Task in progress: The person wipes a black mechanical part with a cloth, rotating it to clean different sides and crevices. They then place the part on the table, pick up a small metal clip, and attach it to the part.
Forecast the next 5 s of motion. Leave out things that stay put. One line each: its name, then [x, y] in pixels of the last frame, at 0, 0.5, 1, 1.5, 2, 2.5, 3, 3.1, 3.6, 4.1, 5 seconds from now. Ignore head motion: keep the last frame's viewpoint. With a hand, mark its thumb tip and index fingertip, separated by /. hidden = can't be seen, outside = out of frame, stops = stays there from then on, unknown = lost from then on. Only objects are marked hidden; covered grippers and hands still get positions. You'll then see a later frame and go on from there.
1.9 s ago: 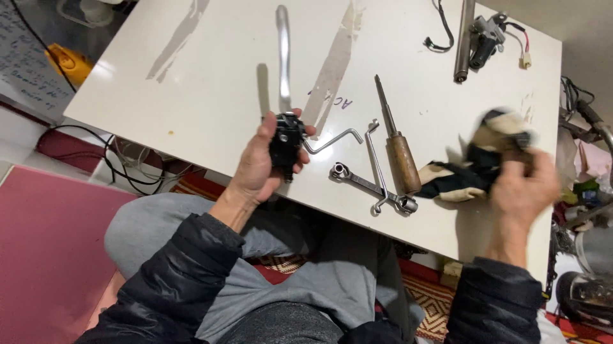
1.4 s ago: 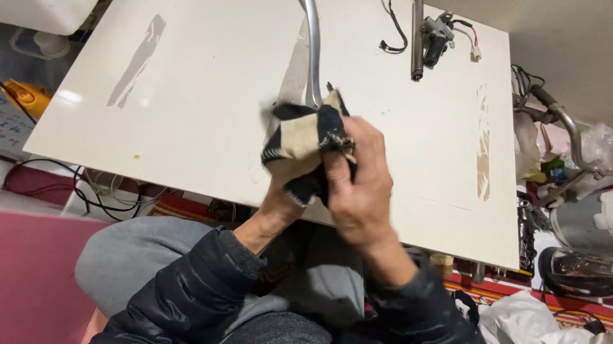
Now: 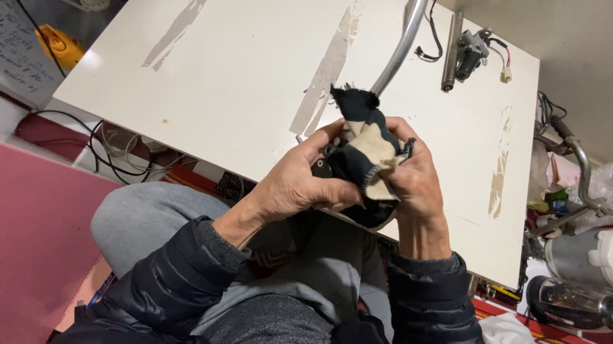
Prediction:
black brake master cylinder with silver lever: [333, 162] [340, 163] [348, 184] [346, 184] [351, 193] [352, 189] [341, 168] [337, 162] [309, 132] [307, 142] [280, 114]
black and beige striped cloth: [368, 158] [382, 153] [391, 128] [405, 126] [384, 136] [390, 136] [390, 149] [390, 151] [396, 188] [412, 181] [372, 221]
left hand: [361, 198]/[358, 118] [363, 200]/[365, 129] [375, 226]/[364, 161] [346, 216]/[351, 163] [355, 223]/[351, 165] [357, 221]/[348, 158] [334, 174]/[328, 142] [331, 165]/[329, 135] [290, 125]/[301, 107] [292, 127]/[308, 107] [251, 103]/[281, 104]
right hand: [360, 162]/[368, 121] [374, 146]/[382, 126] [392, 116]/[402, 99] [407, 111]/[418, 98] [369, 137]/[387, 116] [395, 130]/[402, 118] [415, 140]/[411, 127] [416, 141]/[409, 126] [426, 190]/[439, 167] [449, 168]/[460, 149] [395, 205]/[385, 195]

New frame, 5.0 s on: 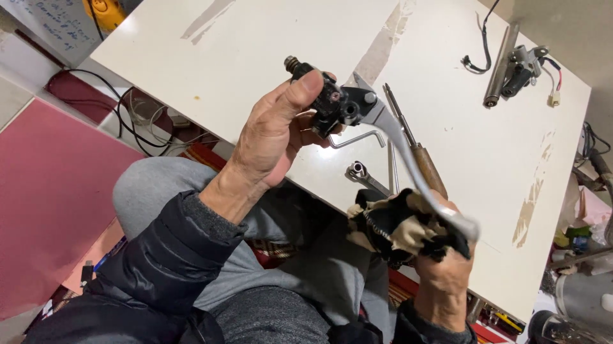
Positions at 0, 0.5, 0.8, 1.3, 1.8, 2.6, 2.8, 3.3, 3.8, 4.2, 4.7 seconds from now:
black brake master cylinder with silver lever: [331, 103] [328, 103] [346, 134] [357, 125] [368, 143] [355, 128] [347, 142] [337, 213] [338, 212] [350, 159] [358, 165]
black and beige striped cloth: [404, 227] [487, 227] [508, 180] [375, 184] [389, 184] [408, 142] [442, 148] [363, 140] [377, 146] [395, 148] [399, 163]
left hand: [307, 86]/[332, 92] [312, 79]/[329, 88] [345, 108]/[350, 126] [367, 137]/[371, 144] [370, 154]/[373, 149] [339, 129]/[353, 150] [330, 120]/[351, 125] [339, 122]/[352, 130] [337, 124]/[354, 137] [406, 175]/[359, 121] [391, 210]/[376, 125]
right hand: [433, 215]/[422, 203] [528, 225]/[537, 204] outside/[596, 157] [376, 177]/[383, 155] [386, 167]/[401, 160] [423, 131]/[441, 102] [485, 127]/[501, 134] [363, 130]/[371, 121] [374, 128]/[387, 121] [389, 154]/[391, 122] [387, 167]/[407, 130]

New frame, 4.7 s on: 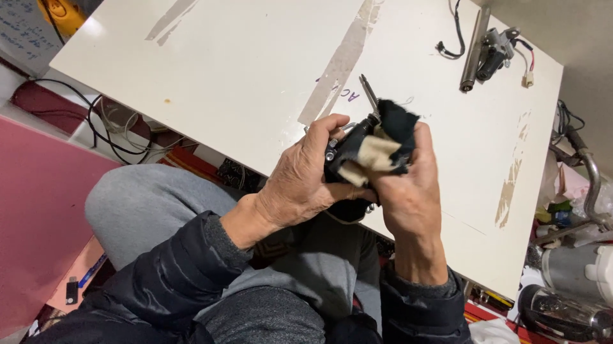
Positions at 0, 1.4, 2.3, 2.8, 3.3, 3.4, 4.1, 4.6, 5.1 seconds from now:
black brake master cylinder with silver lever: [334, 158] [348, 180] [352, 175] [347, 171] [341, 153] [344, 147] [342, 147] [347, 152] [356, 162]
black and beige striped cloth: [374, 153] [382, 151] [397, 148] [381, 161] [397, 172] [368, 181] [371, 174] [363, 178] [387, 189]
left hand: [370, 201]/[348, 116] [365, 198]/[357, 107] [373, 213]/[360, 121] [371, 205]/[362, 121] [369, 184]/[339, 100] [363, 181]/[347, 104] [348, 178]/[355, 110] [362, 185]/[360, 123] [337, 129]/[371, 176]
right hand: [362, 158]/[379, 119] [379, 158]/[387, 127] [391, 155]/[393, 139] [383, 167]/[385, 144] [389, 166]/[379, 142] [356, 178]/[367, 154] [367, 184]/[377, 147] [353, 189]/[372, 151] [359, 185]/[398, 156]

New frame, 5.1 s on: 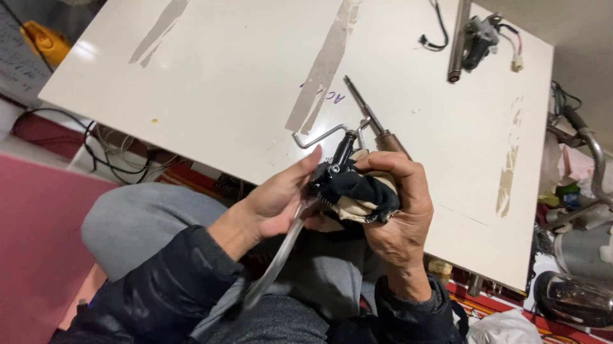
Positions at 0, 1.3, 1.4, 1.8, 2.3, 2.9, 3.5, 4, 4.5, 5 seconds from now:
black brake master cylinder with silver lever: [332, 172] [313, 132] [311, 133] [319, 148] [320, 145] [315, 130] [310, 130] [329, 147] [298, 93] [315, 120]
black and beige striped cloth: [362, 196] [346, 159] [331, 172] [365, 156] [360, 151] [335, 166] [343, 157] [389, 159] [376, 160] [371, 166]
left hand: [312, 141]/[351, 183] [316, 150]/[305, 116] [319, 167]/[312, 117] [313, 156]/[308, 117] [329, 147]/[312, 108] [316, 132]/[329, 121] [321, 144]/[319, 128] [339, 157]/[329, 166] [285, 100]/[323, 89] [281, 108]/[323, 102]
right hand: [335, 194]/[369, 163] [345, 178]/[356, 159] [336, 174]/[350, 156] [365, 157]/[358, 130] [343, 152]/[349, 133] [332, 170]/[332, 144] [342, 194]/[348, 131] [404, 141]/[376, 105] [407, 185]/[404, 184] [383, 170]/[375, 151]

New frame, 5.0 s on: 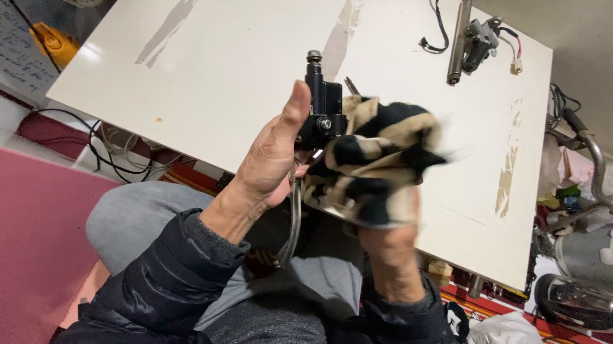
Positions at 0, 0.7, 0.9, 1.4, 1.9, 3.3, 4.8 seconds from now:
black brake master cylinder with silver lever: [323, 115] [324, 108] [338, 138] [324, 164] [325, 165] [338, 198] [320, 194]
black and beige striped cloth: [378, 161] [349, 144] [377, 147] [362, 140] [382, 145] [365, 167] [365, 175]
left hand: [290, 101]/[330, 97] [318, 124]/[335, 140] [324, 131]/[339, 142] [323, 124]/[333, 156] [355, 167]/[348, 167] [352, 216]/[332, 186] [336, 222]/[334, 204]
right hand: [391, 165]/[382, 145] [351, 139]/[350, 142] [378, 132]/[378, 117] [354, 141]/[368, 119] [356, 144]/[379, 122] [361, 146]/[356, 145] [356, 162]/[352, 155]

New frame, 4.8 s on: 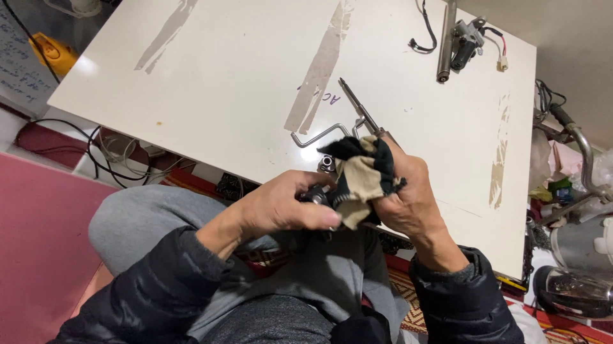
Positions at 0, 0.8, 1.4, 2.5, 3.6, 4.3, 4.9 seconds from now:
black brake master cylinder with silver lever: [318, 197] [330, 192] [335, 201] [331, 201] [342, 192] [335, 169] [334, 119]
black and beige striped cloth: [362, 177] [393, 159] [387, 181] [382, 181] [403, 167] [406, 166] [400, 158]
left hand: [334, 224]/[332, 206] [315, 200]/[328, 194] [320, 215]/[333, 204] [346, 235]/[341, 201] [343, 217]/[344, 191] [313, 167]/[332, 172] [302, 106]/[330, 117]
right hand: [353, 164]/[349, 157] [403, 160]/[391, 148] [382, 175]/[384, 161] [384, 181]/[376, 159] [419, 137]/[402, 154] [457, 163]/[431, 153] [472, 179]/[478, 150]

